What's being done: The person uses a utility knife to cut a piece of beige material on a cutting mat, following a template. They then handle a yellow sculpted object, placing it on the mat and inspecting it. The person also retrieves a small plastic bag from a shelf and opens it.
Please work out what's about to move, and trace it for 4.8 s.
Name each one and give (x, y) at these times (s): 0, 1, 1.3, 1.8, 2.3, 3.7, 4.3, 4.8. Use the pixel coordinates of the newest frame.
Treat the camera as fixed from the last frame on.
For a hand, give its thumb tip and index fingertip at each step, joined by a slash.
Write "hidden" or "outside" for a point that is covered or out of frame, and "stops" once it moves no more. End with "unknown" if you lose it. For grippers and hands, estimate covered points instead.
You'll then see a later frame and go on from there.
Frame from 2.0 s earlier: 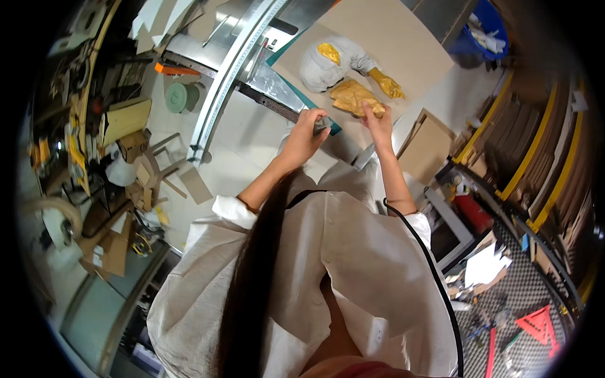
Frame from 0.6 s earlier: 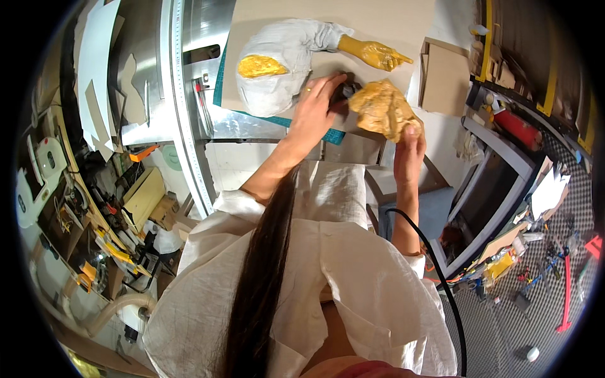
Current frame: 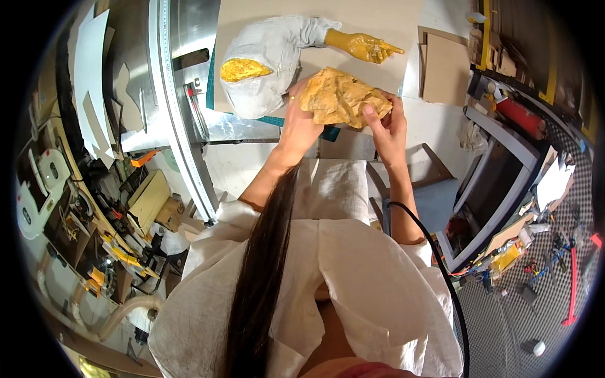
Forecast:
yellow rock-shaped sculpture: (343, 97) (343, 89) (345, 85) stops
left hand: (332, 105)/(331, 82) (324, 93)/(322, 79) (328, 93)/(322, 76) (332, 100)/(331, 82) (337, 102)/(333, 83) (327, 105)/(321, 85) (333, 106)/(328, 84) (336, 107)/(329, 85)
right hand: (366, 105)/(374, 92) (364, 97)/(372, 87) (367, 94)/(372, 83) (371, 92)/(376, 83) (372, 88)/(375, 81) (365, 106)/(389, 86) (368, 99)/(379, 84) (372, 98)/(380, 82)

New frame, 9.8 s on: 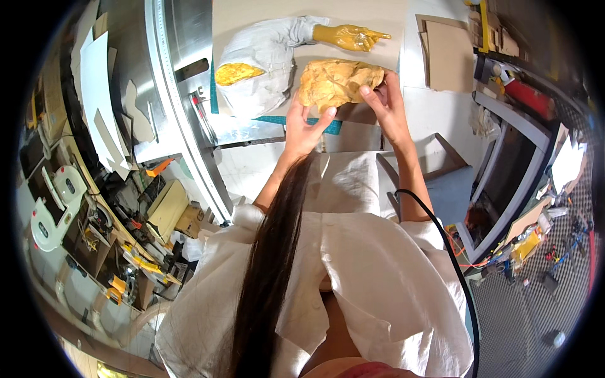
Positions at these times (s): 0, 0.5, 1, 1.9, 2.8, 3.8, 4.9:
left hand: (334, 110)/(317, 84) (324, 107)/(310, 83) (325, 106)/(313, 83) (331, 105)/(326, 89) stops
right hand: (364, 86)/(374, 67) (417, 95)/(417, 81) (413, 94)/(416, 84) (354, 90)/(375, 66) (356, 90)/(375, 65) (356, 90)/(374, 67) (366, 85)/(374, 71)

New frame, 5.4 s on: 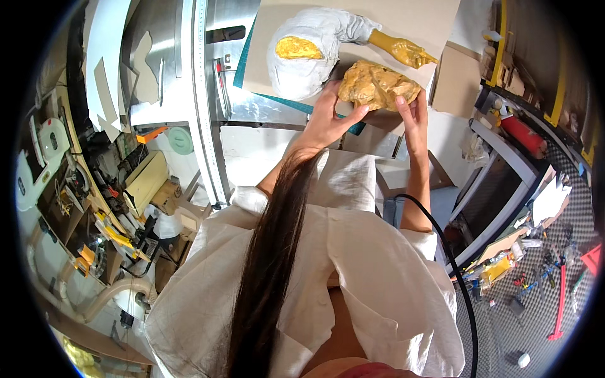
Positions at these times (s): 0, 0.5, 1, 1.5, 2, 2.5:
yellow rock-shaped sculpture: (378, 86) (378, 85) (378, 86) (378, 76) (398, 36) hidden
left hand: (365, 106)/(359, 89) (365, 106)/(361, 91) (368, 108)/(362, 92) (356, 115)/(351, 107) (280, 226)/(277, 220) (295, 264)/(296, 262)
right hand: (397, 97)/(405, 84) (392, 99)/(405, 79) (394, 98)/(404, 84) (403, 90)/(413, 74) (383, 58)/(383, 57) (236, 191)/(243, 185)

